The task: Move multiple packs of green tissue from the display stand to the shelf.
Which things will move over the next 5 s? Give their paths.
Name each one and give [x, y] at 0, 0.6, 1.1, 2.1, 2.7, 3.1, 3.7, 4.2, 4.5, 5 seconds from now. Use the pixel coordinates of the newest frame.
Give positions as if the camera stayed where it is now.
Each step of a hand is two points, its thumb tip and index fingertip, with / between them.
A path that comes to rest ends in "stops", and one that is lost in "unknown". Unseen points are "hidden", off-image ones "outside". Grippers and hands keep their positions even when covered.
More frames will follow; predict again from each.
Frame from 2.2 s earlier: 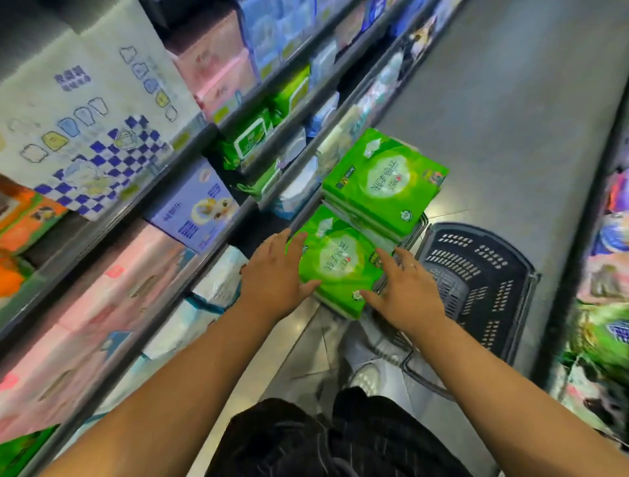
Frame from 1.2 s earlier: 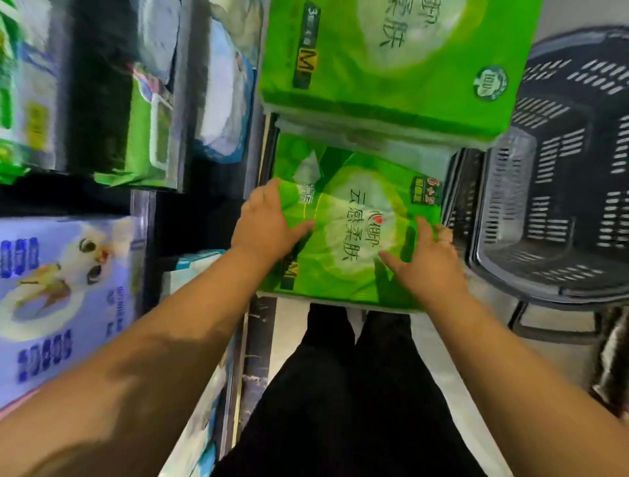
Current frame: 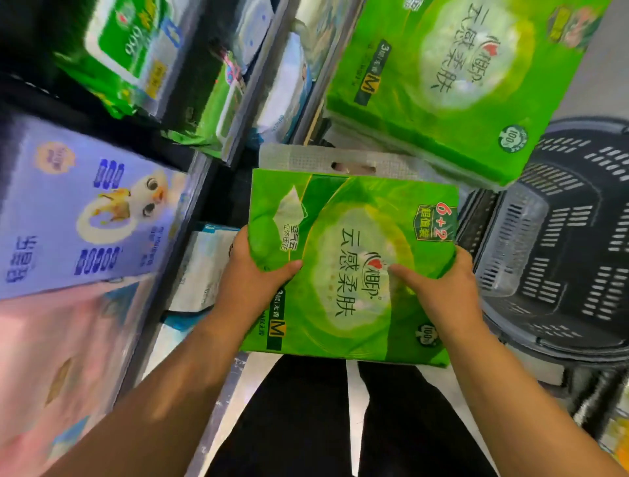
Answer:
green tissue pack: [349, 266] outside hidden hidden hidden hidden hidden hidden hidden hidden
left hand: [300, 262]/[263, 223] outside unknown
right hand: [393, 263]/[438, 245] outside/[292, 358] outside unknown

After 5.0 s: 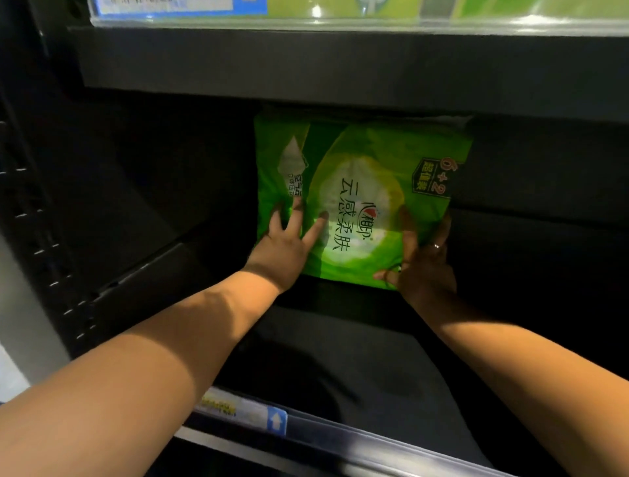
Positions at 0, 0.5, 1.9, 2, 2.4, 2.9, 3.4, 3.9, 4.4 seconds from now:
left hand: [295, 237]/[325, 204] [296, 255]/[319, 207] unknown
right hand: [376, 272]/[404, 204] [395, 281]/[398, 215] unknown

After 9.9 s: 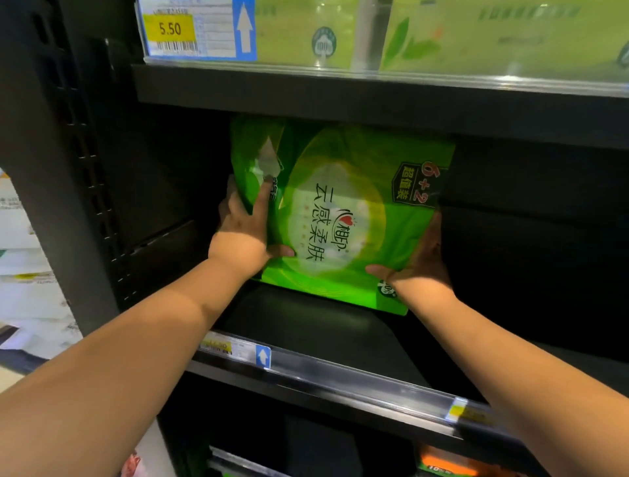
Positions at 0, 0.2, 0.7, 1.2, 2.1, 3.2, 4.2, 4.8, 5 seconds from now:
left hand: [295, 250]/[266, 173] [296, 247]/[266, 173] [293, 256]/[266, 184] [357, 333]/[340, 268] unknown
right hand: [366, 266]/[430, 212] [366, 260]/[431, 209] [376, 268]/[429, 208] [424, 357]/[460, 321] unknown

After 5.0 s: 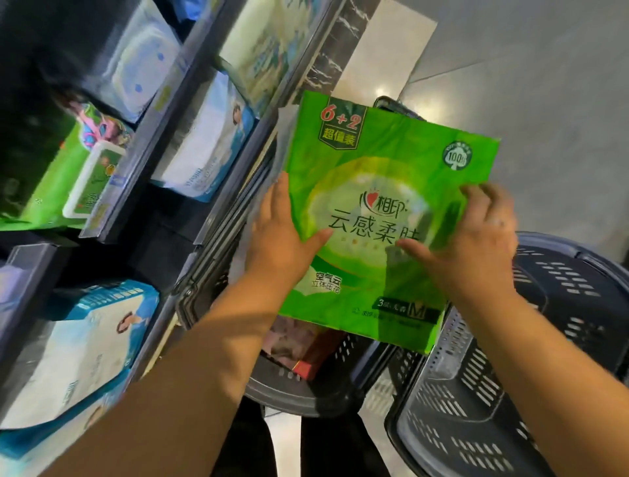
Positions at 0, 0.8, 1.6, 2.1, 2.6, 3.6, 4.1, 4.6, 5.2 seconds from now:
green tissue pack: [378, 221] [344, 245] [248, 381] outside hidden hidden hidden hidden hidden
left hand: [330, 230]/[279, 172] [289, 260]/[216, 251] [193, 402]/[94, 371] outside unknown
right hand: [395, 235]/[456, 181] [386, 234]/[442, 180] [313, 373]/[371, 261] outside unknown

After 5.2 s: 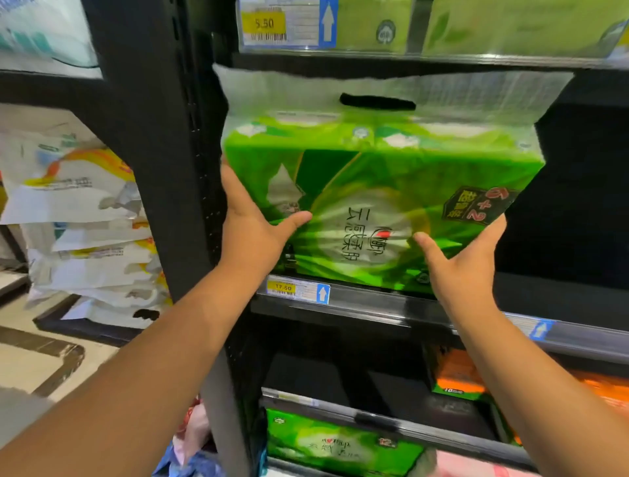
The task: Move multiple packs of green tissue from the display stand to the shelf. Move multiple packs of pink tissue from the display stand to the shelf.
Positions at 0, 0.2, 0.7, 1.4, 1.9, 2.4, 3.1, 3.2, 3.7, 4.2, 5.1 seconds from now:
green tissue pack: [374, 211] [375, 200] [375, 191] [365, 192] [460, 222] hidden hidden hidden hidden hidden hidden
left hand: [308, 214]/[222, 155] [319, 225]/[254, 153] [326, 236]/[288, 164] [359, 270]/[350, 203] outside outside outside outside outside outside outside
right hand: [417, 230]/[485, 197] [403, 230]/[477, 193] [395, 234]/[450, 207] [419, 269]/[451, 214] outside outside unknown

